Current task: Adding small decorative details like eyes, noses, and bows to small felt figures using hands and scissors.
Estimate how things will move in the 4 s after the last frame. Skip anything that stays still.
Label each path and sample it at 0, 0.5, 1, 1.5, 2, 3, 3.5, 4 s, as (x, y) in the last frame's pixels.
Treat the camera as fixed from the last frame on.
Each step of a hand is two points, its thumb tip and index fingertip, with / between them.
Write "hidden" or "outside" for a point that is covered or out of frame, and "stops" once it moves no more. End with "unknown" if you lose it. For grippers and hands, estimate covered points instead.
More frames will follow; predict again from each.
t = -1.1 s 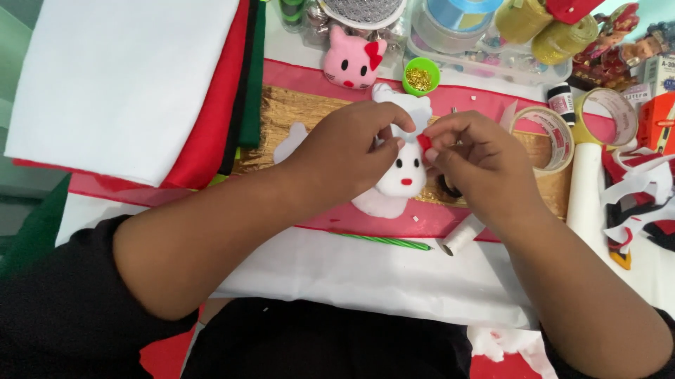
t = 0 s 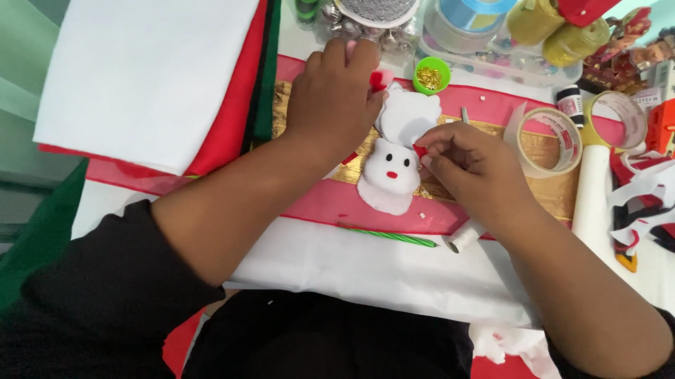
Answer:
pink felt cat head with red bow: (364, 69) (436, 95) (425, 127) (448, 178) (446, 182) (446, 131) (432, 157) (431, 143)
small red felt strip: (420, 154) (445, 138) (479, 117) (497, 121) (496, 89) (595, 111) (550, 102) (541, 91)
left hand: (377, 95)/(367, 67) (438, 135)/(421, 98) (413, 151)/(441, 90) (401, 172)/(464, 111) (398, 134)/(428, 123) (436, 137)/(450, 88) (430, 167)/(466, 106) (435, 142)/(450, 98)
right hand: (435, 158)/(421, 148) (437, 161)/(430, 157) (492, 135)/(465, 141) (488, 151)/(480, 146) (484, 120)/(478, 105) (491, 161)/(552, 118) (483, 152)/(517, 111) (467, 151)/(519, 94)

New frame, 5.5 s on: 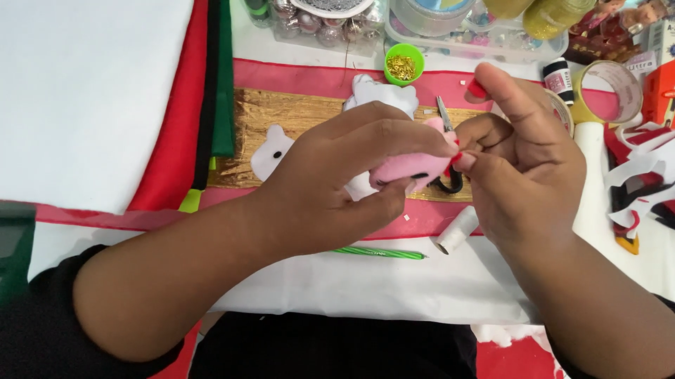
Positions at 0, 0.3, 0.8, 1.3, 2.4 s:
pink felt cat head with red bow: (413, 162) (424, 160) (408, 142) (326, 99) (305, 83)
left hand: (402, 177)/(444, 152) (402, 176)/(458, 171) (388, 155)/(424, 113) (311, 113)/(325, 61) (301, 127)/(319, 139)
right hand: (461, 155)/(488, 71) (454, 148)/(493, 76) (468, 141)/(490, 61) (477, 127)/(467, 107) (404, 163)/(398, 154)

